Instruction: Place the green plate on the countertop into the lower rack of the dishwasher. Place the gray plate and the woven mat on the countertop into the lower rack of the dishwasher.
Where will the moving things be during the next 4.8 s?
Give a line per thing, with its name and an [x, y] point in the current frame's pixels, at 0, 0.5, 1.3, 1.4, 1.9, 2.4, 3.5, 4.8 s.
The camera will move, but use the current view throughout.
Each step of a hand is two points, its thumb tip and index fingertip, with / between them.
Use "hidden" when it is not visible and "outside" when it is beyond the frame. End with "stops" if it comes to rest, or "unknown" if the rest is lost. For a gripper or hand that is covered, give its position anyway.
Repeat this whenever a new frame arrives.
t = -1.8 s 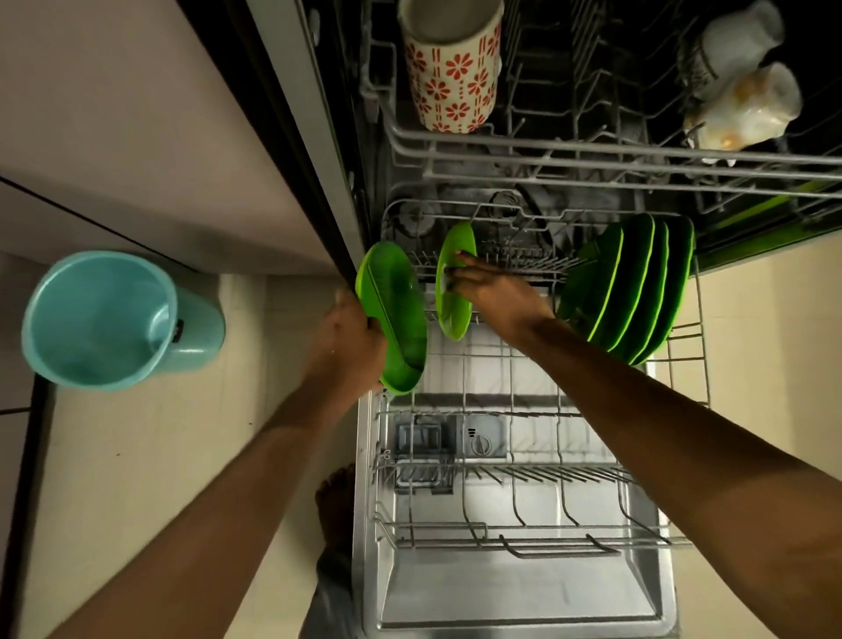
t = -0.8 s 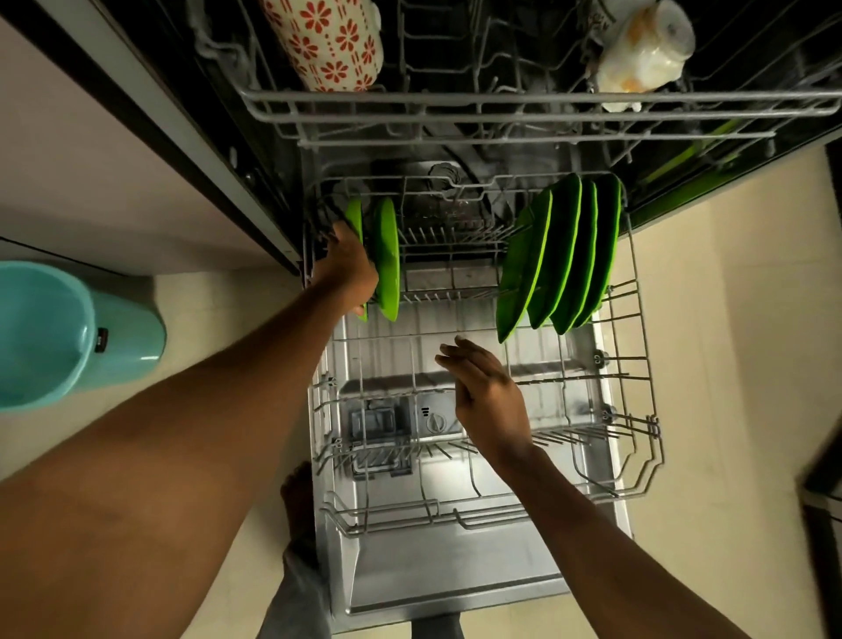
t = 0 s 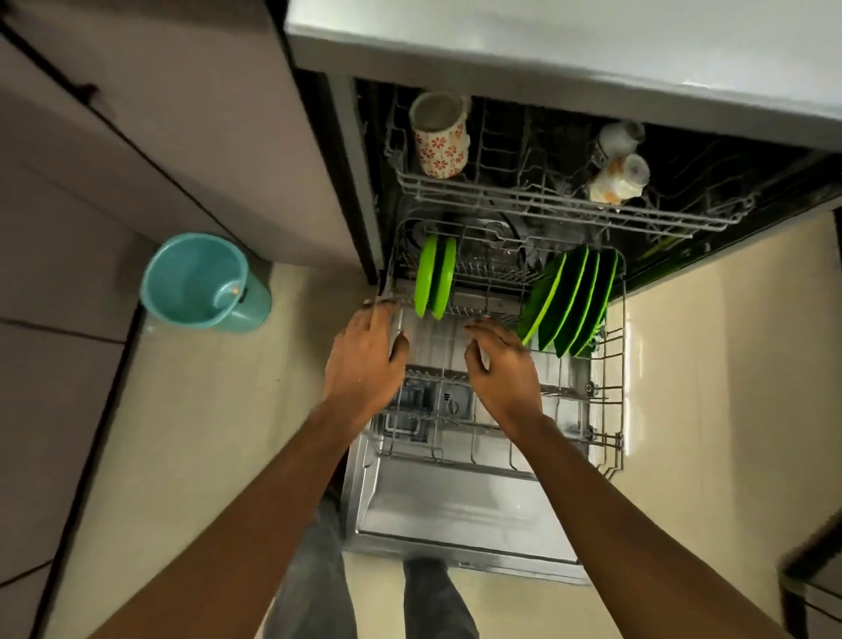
left hand: [402, 333]/[394, 305] [132, 444]/[108, 383] unknown
right hand: [474, 345]/[464, 328] [263, 419]/[278, 367] outside outside outside outside outside outside

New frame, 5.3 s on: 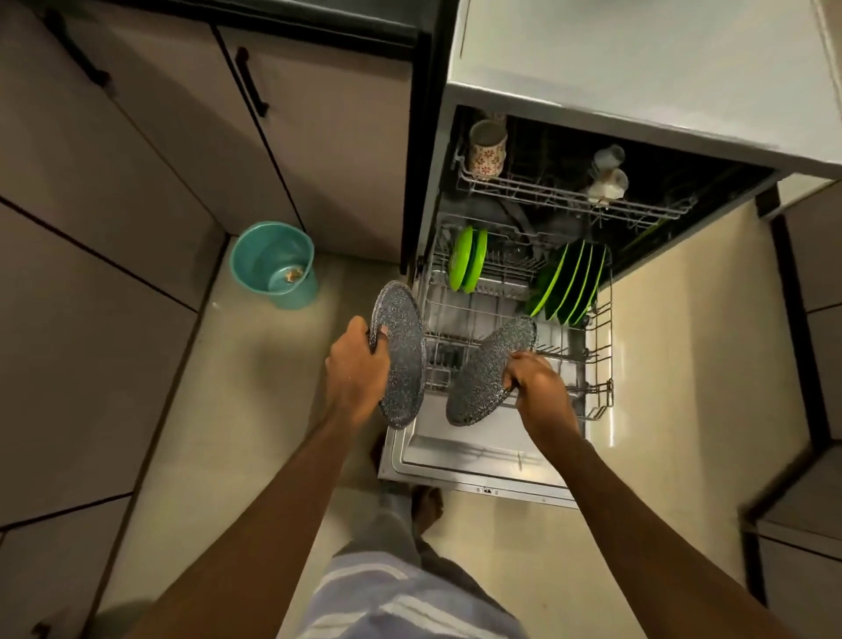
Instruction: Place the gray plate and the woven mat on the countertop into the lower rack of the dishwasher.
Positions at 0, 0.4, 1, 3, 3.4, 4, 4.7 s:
gray speckled plate: [399, 353] [401, 329] [421, 323] hidden [427, 334] stops
gray speckled plate: [489, 370] [469, 328] [471, 339] [481, 329] [482, 327] [473, 323] [450, 331]
left hand: [381, 326]/[371, 345] [386, 314]/[377, 326] [414, 316]/[409, 319] unknown
right hand: [531, 390]/[510, 389] [500, 348]/[484, 348] [504, 359]/[486, 355] [510, 343]/[496, 343] [510, 338]/[496, 341] [497, 332]/[485, 337] [473, 343]/[461, 344]

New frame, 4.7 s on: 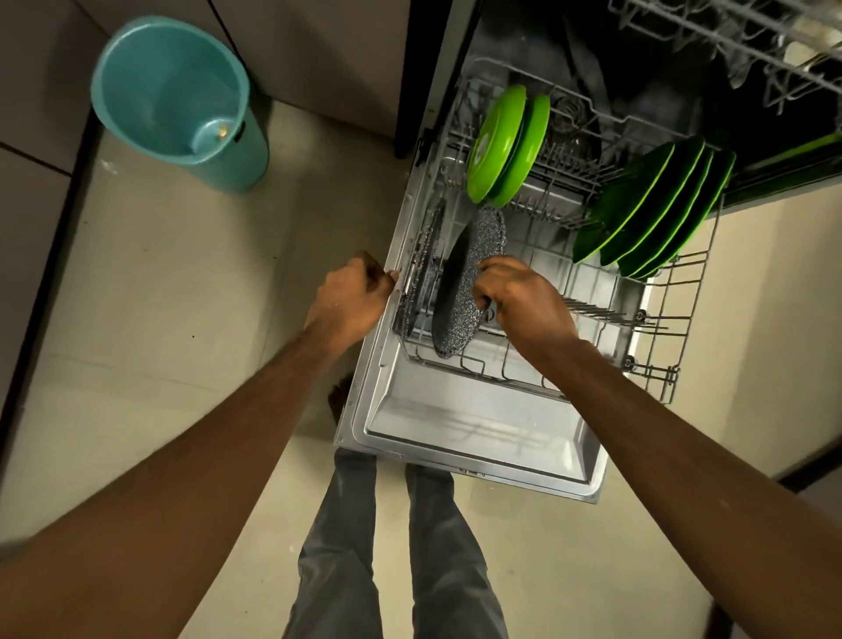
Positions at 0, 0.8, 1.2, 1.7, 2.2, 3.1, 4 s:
gray speckled plate: [467, 281] [443, 274] [444, 261] stops
left hand: [395, 269]/[379, 278] [366, 283]/[357, 285] [337, 296]/[329, 279] outside unknown
right hand: [504, 309]/[483, 308] [467, 310]/[439, 279] [440, 320]/[430, 312] [164, 438]/[164, 379] unknown

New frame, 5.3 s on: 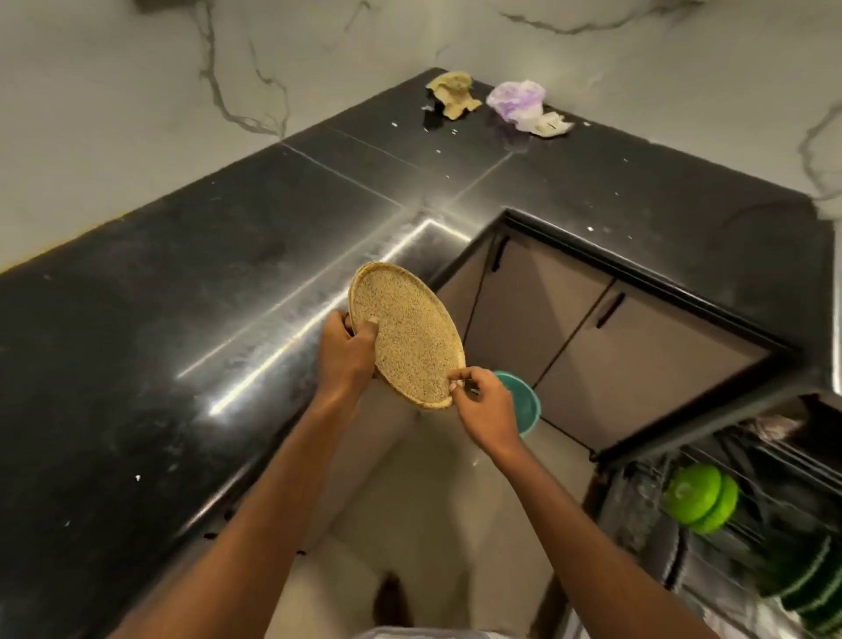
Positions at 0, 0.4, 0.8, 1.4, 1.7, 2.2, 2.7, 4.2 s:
round tan woven mat: [407, 335] [553, 470] [711, 616] [733, 593] [702, 577] [695, 580] [686, 575] [731, 460]
lower dishwasher wire rack: [743, 573] [743, 573] [743, 573] [743, 573] [743, 573] [743, 573] [743, 573] [755, 590]
left hand: [371, 317]/[364, 328] [548, 464]/[529, 480] [754, 627]/[735, 621] [748, 582]/[735, 582] [719, 571]/[712, 570] [722, 582]/[714, 576] [727, 584]/[717, 575] outside
right hand: [454, 387]/[446, 380] [617, 539]/[615, 526] outside outside outside outside outside outside

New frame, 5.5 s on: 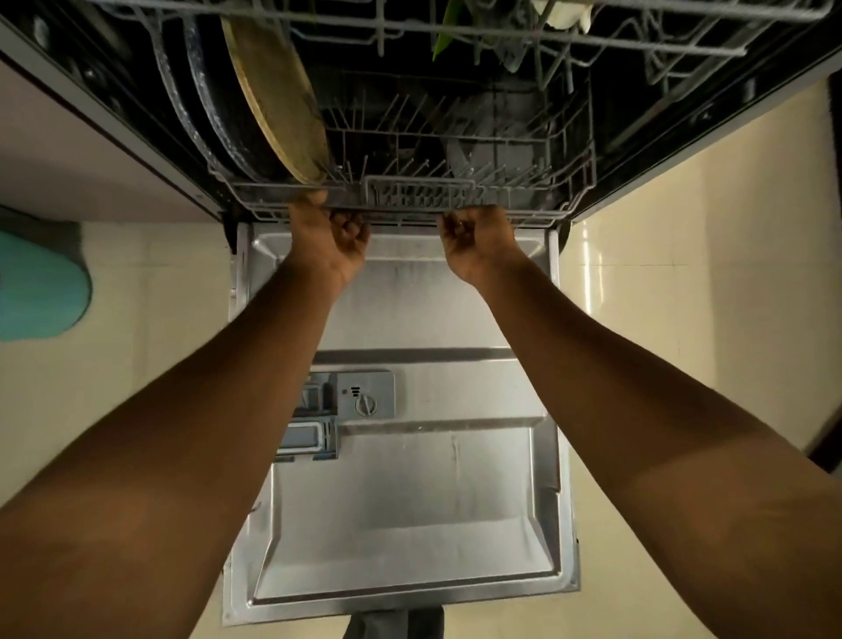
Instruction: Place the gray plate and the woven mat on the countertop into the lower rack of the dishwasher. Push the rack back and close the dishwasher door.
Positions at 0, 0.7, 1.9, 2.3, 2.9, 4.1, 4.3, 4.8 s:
steel dishwasher door: [401, 415] [401, 415] [401, 415] [401, 426] [423, 439] [530, 117] [519, 102] [504, 110]
left hand: [329, 193]/[346, 195] [364, 265]/[382, 274] outside/[369, 629] [324, 620]/[353, 601] outside unknown
right hand: [452, 221]/[459, 199] [445, 255]/[442, 247] [442, 632]/[434, 613] [423, 621]/[428, 605] outside unknown

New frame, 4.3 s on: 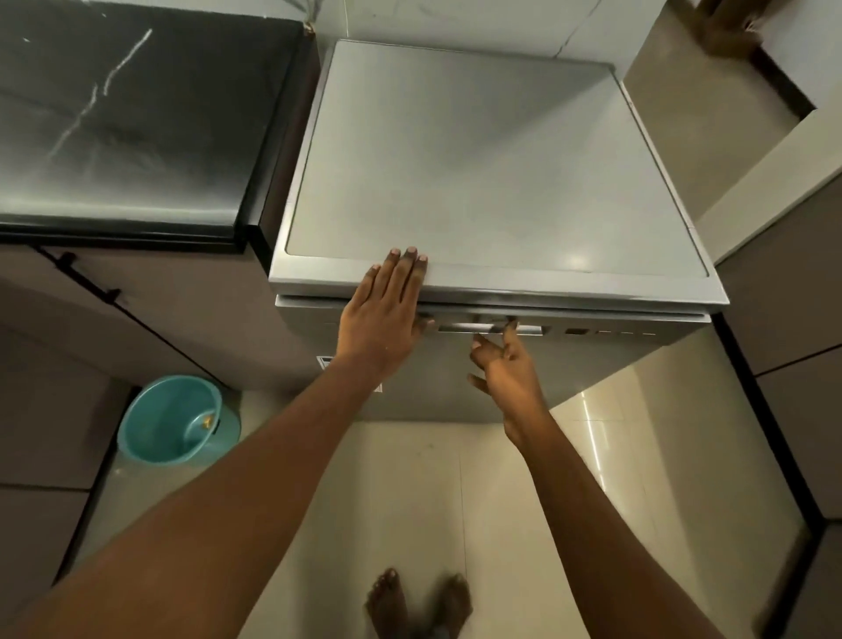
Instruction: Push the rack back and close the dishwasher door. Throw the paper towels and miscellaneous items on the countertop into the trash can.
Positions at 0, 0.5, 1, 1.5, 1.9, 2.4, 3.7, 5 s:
left hand: [431, 318]/[416, 255] [427, 309]/[408, 261] [423, 308]/[411, 260] [336, 360]/[309, 319] [300, 378]/[279, 344] [285, 373]/[269, 339] outside outside
right hand: [474, 343]/[497, 319] [470, 317]/[482, 268] [475, 305]/[479, 270] [428, 355]/[434, 323] [332, 376]/[347, 339] [321, 362]/[337, 316] outside outside

